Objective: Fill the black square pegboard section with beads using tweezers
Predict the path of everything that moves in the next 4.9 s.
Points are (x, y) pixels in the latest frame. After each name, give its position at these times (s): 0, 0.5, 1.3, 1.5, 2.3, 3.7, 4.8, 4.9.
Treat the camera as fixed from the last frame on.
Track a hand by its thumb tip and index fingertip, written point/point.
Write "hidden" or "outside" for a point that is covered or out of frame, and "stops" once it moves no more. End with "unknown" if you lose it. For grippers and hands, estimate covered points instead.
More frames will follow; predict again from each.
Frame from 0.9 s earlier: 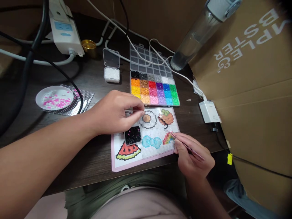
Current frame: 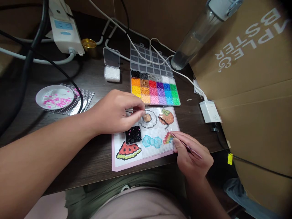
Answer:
pink tweezers: (184, 144) (186, 144) (184, 142) (184, 142) (177, 164) (167, 154) (165, 159) (165, 159)
right hand: (175, 140)/(174, 135) (176, 140)/(177, 135) (174, 138)/(173, 133) (174, 138)/(173, 132) (162, 157)/(163, 148) (156, 153)/(157, 147) (154, 156)/(153, 152) (153, 155)/(153, 150)

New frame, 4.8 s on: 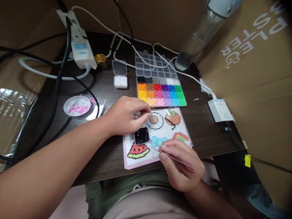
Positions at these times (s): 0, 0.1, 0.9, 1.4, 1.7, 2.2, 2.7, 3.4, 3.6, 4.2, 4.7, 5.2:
pink tweezers: (172, 157) (172, 157) (173, 159) (171, 161) (170, 163) (173, 155) (170, 154) (169, 157) (168, 157) (167, 156) (173, 158) (201, 143)
right hand: (162, 154)/(161, 151) (162, 154)/(161, 149) (162, 154)/(162, 148) (161, 157)/(159, 151) (160, 162)/(158, 154) (165, 154)/(164, 147) (162, 152)/(160, 147) (160, 155)/(156, 149) (159, 154)/(155, 150) (159, 154)/(154, 150) (163, 154)/(161, 151) (192, 142)/(192, 135)

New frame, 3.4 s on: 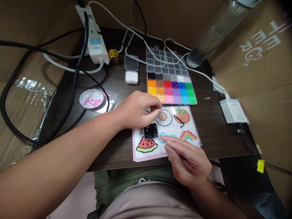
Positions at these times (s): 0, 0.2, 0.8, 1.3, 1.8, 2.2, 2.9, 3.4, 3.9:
pink tweezers: (178, 152) (177, 152) (176, 151) (183, 153) (212, 141) (216, 137) (253, 108) (225, 120) (218, 130)
right hand: (168, 150)/(166, 143) (168, 149)/(165, 143) (167, 149)/(164, 144) (171, 149)/(171, 145) (202, 139)/(203, 132) (206, 133)/(207, 127) (246, 104)/(242, 102) (218, 118)/(215, 112) (208, 127)/(205, 122)

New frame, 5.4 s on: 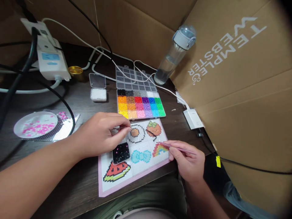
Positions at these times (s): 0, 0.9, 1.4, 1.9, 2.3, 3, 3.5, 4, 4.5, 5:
pink tweezers: (178, 149) (175, 149) (174, 149) (174, 148) (203, 120) (189, 110) (190, 110) (189, 110) (183, 141) (174, 158)
right hand: (171, 147)/(169, 144) (167, 148)/(163, 145) (167, 148)/(163, 145) (167, 147)/(163, 144) (196, 116)/(194, 114) (185, 106)/(184, 107) (184, 106)/(183, 107) (183, 106)/(182, 107) (176, 139)/(175, 131) (167, 158)/(164, 151)

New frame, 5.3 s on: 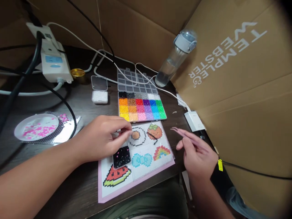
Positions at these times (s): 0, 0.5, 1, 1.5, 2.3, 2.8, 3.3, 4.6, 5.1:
pink tweezers: (189, 139) (179, 124) (179, 125) (182, 134) (178, 150) (177, 150) (177, 150) (175, 149) (175, 146)
right hand: (182, 137)/(180, 130) (175, 122)/(173, 120) (174, 122)/(173, 121) (176, 133)/(173, 130) (173, 150)/(171, 148) (171, 150)/(167, 148) (171, 151)/(167, 149) (169, 148)/(165, 147) (169, 146)/(164, 142)

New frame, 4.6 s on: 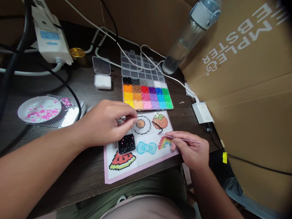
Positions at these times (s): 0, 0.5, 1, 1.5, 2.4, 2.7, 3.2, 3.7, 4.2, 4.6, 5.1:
pink tweezers: (181, 139) (180, 136) (180, 137) (180, 136) (193, 124) (192, 123) (191, 124) (190, 125) (187, 124) (192, 128) (192, 126)
right hand: (174, 138)/(170, 136) (174, 135)/(169, 132) (172, 136)/(167, 133) (172, 136)/(168, 133) (196, 125)/(195, 122) (197, 124)/(195, 122) (196, 126)/(194, 126) (196, 125)/(192, 125) (193, 124)/(190, 124) (190, 127)/(187, 123) (192, 124)/(186, 122)

